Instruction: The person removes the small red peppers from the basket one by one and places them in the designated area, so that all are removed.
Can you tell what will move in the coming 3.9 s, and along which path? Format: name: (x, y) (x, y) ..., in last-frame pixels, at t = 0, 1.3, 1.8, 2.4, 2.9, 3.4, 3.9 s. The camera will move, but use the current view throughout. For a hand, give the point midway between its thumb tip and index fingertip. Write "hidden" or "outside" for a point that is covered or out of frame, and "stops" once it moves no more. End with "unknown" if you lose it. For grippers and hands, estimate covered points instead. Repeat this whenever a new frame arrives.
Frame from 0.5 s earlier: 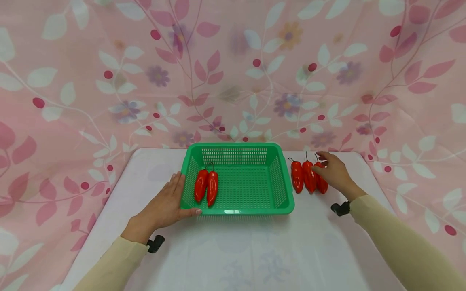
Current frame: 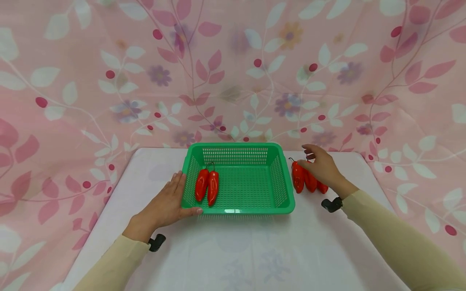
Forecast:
small red pepper: (213, 188) (213, 188) (213, 188) (213, 189) (219, 184) (226, 176) (230, 168)
right hand: (300, 154) (221, 167) (214, 174) (206, 178) (213, 176) (221, 168) (226, 159)

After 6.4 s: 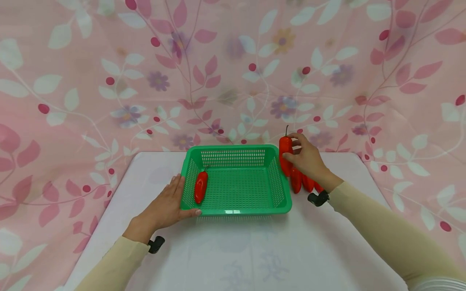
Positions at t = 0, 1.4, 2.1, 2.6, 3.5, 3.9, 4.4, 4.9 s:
small red pepper: (286, 155) (332, 169) (334, 174) (332, 178) (331, 179) stops
right hand: (285, 145) (330, 162) (333, 168) (333, 171) (332, 174) (332, 174) (329, 168) (313, 159)

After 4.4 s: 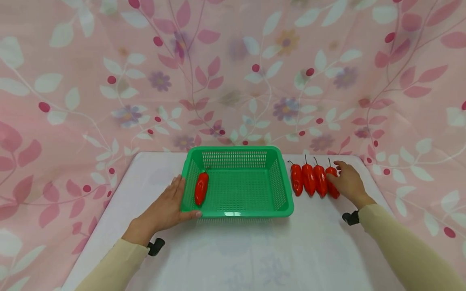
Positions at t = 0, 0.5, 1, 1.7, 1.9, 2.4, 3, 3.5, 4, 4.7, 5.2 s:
small red pepper: (202, 188) (202, 188) (202, 188) (202, 188) (202, 188) (202, 188) (202, 188) (200, 188) (200, 189) (207, 180) (217, 173)
right hand: (331, 171) (316, 161) (289, 152) (241, 152) (229, 156) (215, 164) (202, 174) (200, 178) (197, 178) (204, 171) (215, 163)

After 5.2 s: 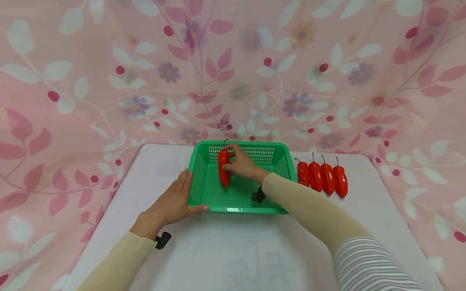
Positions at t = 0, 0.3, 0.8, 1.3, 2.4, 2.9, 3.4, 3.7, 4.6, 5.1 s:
small red pepper: (224, 168) (231, 165) (240, 162) (249, 160) (273, 159) (286, 157) (304, 155) (313, 156) (339, 169) (350, 175)
right hand: (222, 158) (229, 155) (238, 151) (247, 149) (271, 147) (284, 145) (302, 143) (312, 145) (338, 160) (349, 168)

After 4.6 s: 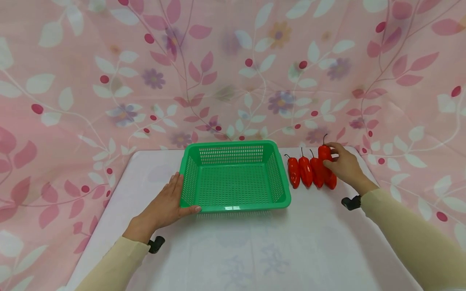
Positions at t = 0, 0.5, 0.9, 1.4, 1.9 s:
small red pepper: (325, 162) (337, 167) (342, 170) stops
right hand: (324, 153) (335, 161) (341, 164) stops

